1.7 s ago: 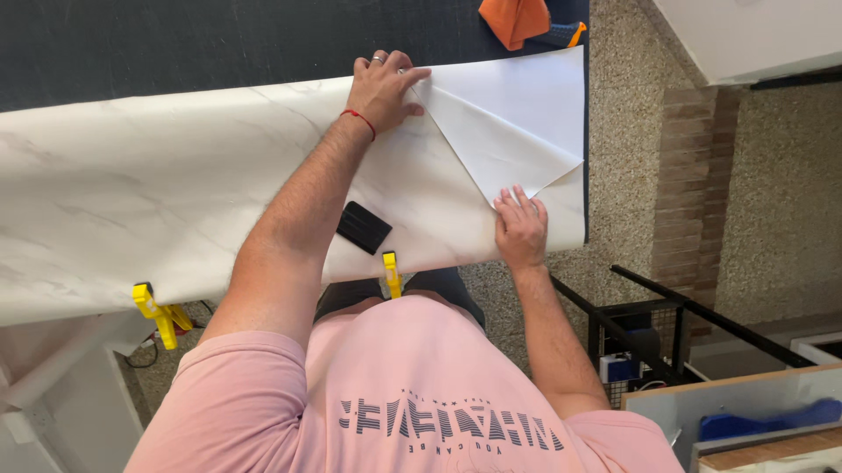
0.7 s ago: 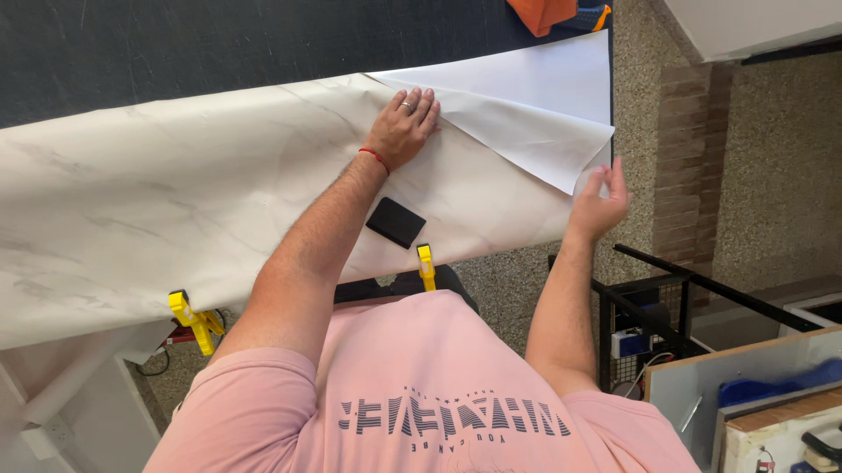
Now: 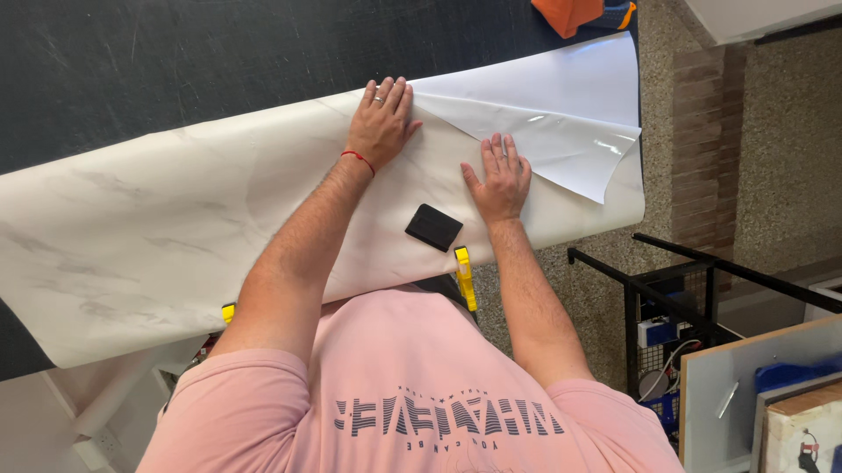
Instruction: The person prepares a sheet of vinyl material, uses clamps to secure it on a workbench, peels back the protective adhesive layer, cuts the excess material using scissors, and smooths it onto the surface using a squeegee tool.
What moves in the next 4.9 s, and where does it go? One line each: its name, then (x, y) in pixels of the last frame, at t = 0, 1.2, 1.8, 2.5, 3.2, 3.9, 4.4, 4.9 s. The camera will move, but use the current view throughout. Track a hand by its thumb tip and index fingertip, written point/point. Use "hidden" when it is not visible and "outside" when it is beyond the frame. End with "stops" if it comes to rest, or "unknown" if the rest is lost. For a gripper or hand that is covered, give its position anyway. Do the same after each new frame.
marble-pattern vinyl sheet with white backing: (296, 197) (280, 202) (287, 208) (296, 201) (317, 202) (312, 202) stops
left hand: (422, 121)/(409, 85) (388, 132)/(388, 102) (376, 135)/(383, 102) (377, 133)/(385, 102) (345, 124)/(336, 90) (312, 129)/(303, 96) (306, 130)/(309, 105) (249, 136)/(238, 101)
right hand: (462, 162)/(484, 140) (485, 164)/(489, 157) (573, 163)/(601, 162) (463, 138)/(489, 113) (403, 159)/(429, 126) (400, 175)/(429, 134) (406, 169)/(432, 140) (409, 171)/(434, 140)

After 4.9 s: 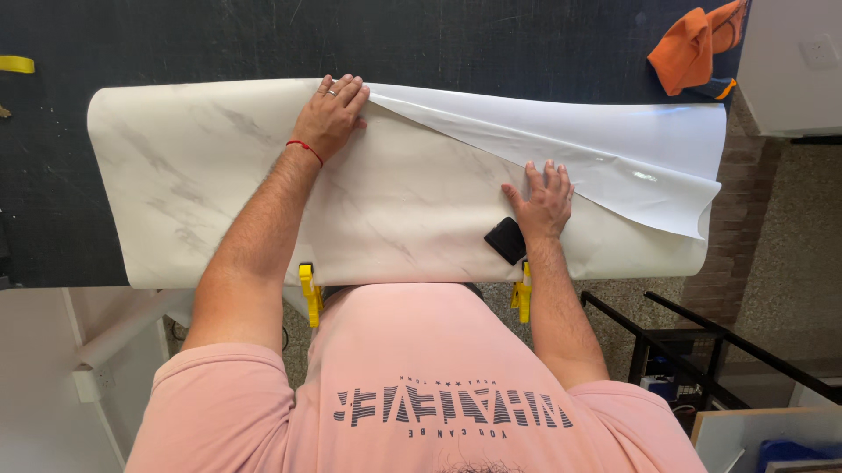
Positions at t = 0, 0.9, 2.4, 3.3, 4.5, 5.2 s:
marble-pattern vinyl sheet with white backing: (405, 188) (396, 185) (390, 185) (390, 180) (394, 184) (397, 185)
left hand: (363, 121)/(367, 88) (347, 123)/(340, 89) (270, 105)/(278, 82) (237, 118)/(230, 83) (205, 154)/(178, 88) (202, 150)/(179, 109)
right hand: (503, 186)/(530, 164) (519, 183)/(545, 167) (405, 153)/(413, 129) (415, 151)/(413, 136) (395, 187)/(415, 134) (404, 179)/(419, 138)

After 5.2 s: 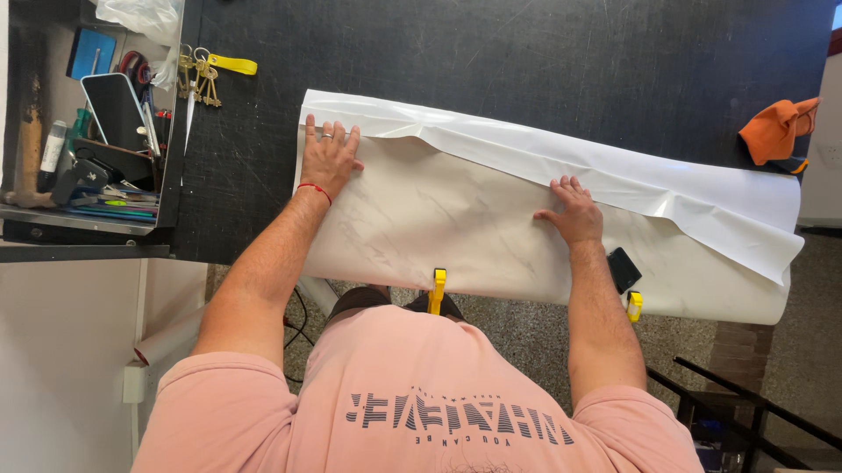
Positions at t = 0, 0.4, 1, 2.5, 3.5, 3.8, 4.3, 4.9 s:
black squeegee: (622, 269) (622, 269) (622, 269) (622, 269) (623, 269) (629, 264) (611, 177) (624, 186)
left hand: (362, 164)/(356, 128) (365, 212)/(354, 143) (362, 205)/(347, 185) (458, 269)/(449, 216) (454, 259)/(444, 232) (454, 260)/(443, 233) (451, 269)/(437, 238) (432, 263)/(443, 233)
right hand: (533, 210)/(551, 177) (533, 225)/(548, 180) (536, 232)/(546, 205) (636, 268)/(653, 241) (611, 284)/(638, 266) (622, 268)/(632, 259) (606, 185)/(622, 160) (641, 287)/(676, 248)

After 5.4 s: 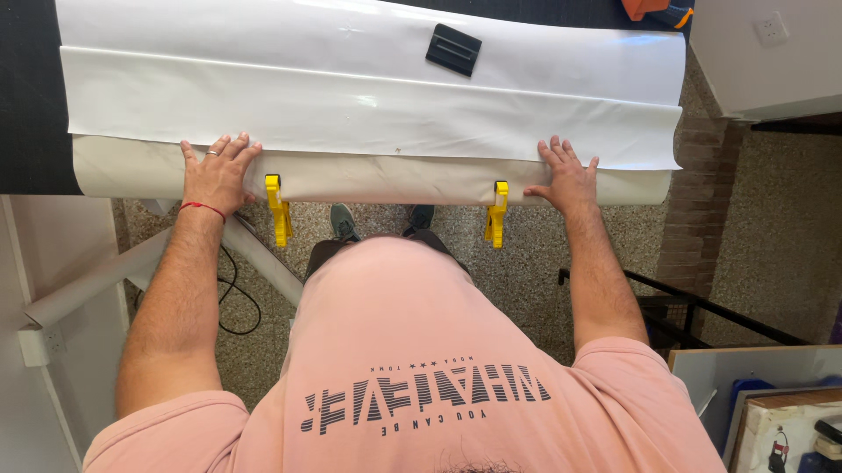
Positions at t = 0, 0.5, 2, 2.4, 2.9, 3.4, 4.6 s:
marble-pattern vinyl sheet with white backing: (379, 105) (381, 108) (376, 112) (378, 111) (378, 113) (377, 109) (399, 106)
left hand: (251, 200)/(260, 145) (219, 150)/(211, 134) (387, 155)/(384, 153) (399, 188)/(382, 198) (404, 184)/(397, 157) (406, 188)/(401, 155) (406, 194)/(388, 150)
right hand: (522, 192)/(537, 143) (540, 161)/(549, 149) (533, 165)/(542, 154) (532, 165)/(541, 153) (533, 164)/(542, 153) (537, 165)/(546, 153) (407, 157)/(408, 149)

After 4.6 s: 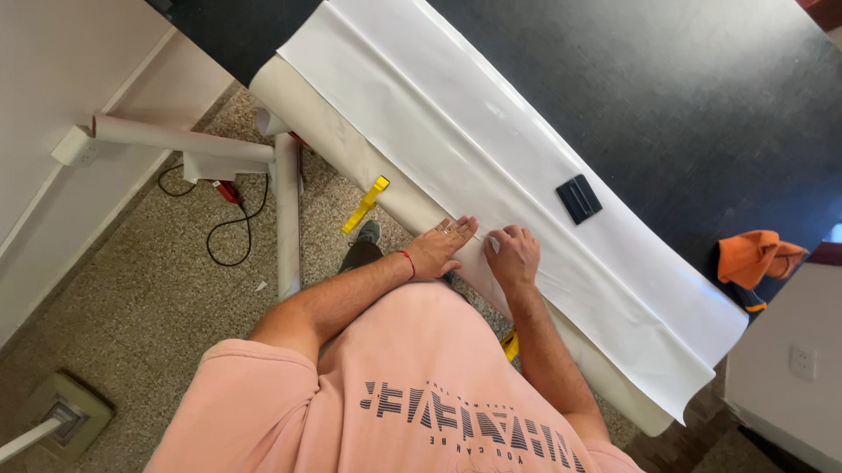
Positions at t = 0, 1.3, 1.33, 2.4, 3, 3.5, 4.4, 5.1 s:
marble-pattern vinyl sheet with white backing: (500, 200) (468, 186) (470, 186) (506, 203) (548, 225) (574, 262) (562, 280) (577, 260)
red and black scissors: hidden outside outside (613, 332) (678, 366) (745, 400) (712, 370) (717, 372)
left hand: (462, 265)/(477, 225) (362, 138)/(340, 103) (360, 136)/(339, 102) unknown
right hand: (486, 241)/(492, 236) outside outside (590, 347)/(619, 337) (658, 381)/(674, 361) (742, 413)/(733, 391) (718, 388)/(712, 368) (726, 392)/(722, 376)

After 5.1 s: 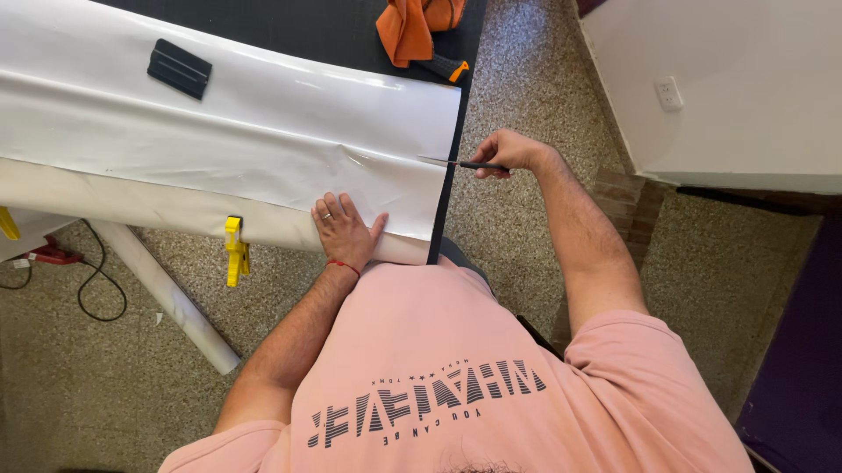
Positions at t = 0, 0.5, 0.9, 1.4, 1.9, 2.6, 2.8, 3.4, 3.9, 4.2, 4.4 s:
marble-pattern vinyl sheet with white backing: (217, 134) (209, 134) (185, 132) (183, 132) (182, 132) (178, 133) (175, 136) (152, 136) (137, 131) (136, 128) (129, 125)
red and black scissors: (463, 163) (424, 153) (411, 149) (406, 150) (390, 148) (342, 138) (333, 140) (320, 140) (323, 133) (318, 131) (309, 130)
left hand: (386, 216)/(343, 195) (383, 217)/(343, 195) (384, 245)/(342, 198) (357, 262)/(345, 212) (349, 259)/(345, 212) (346, 265)/(346, 216) (343, 268)/(347, 220) (297, 242)/(292, 203) (252, 235)/(248, 200) (252, 244)/(253, 204) (248, 249)/(250, 205)
right hand: (477, 179)/(472, 164) (439, 170)/(435, 153) (426, 167)/(422, 149) (420, 167)/(414, 149) (405, 167)/(401, 150) (356, 159)/(356, 140) (344, 158)/(346, 140) (325, 160)/(329, 142) (333, 152)/(333, 135) (325, 149)/(328, 131) (319, 152)/(322, 132)

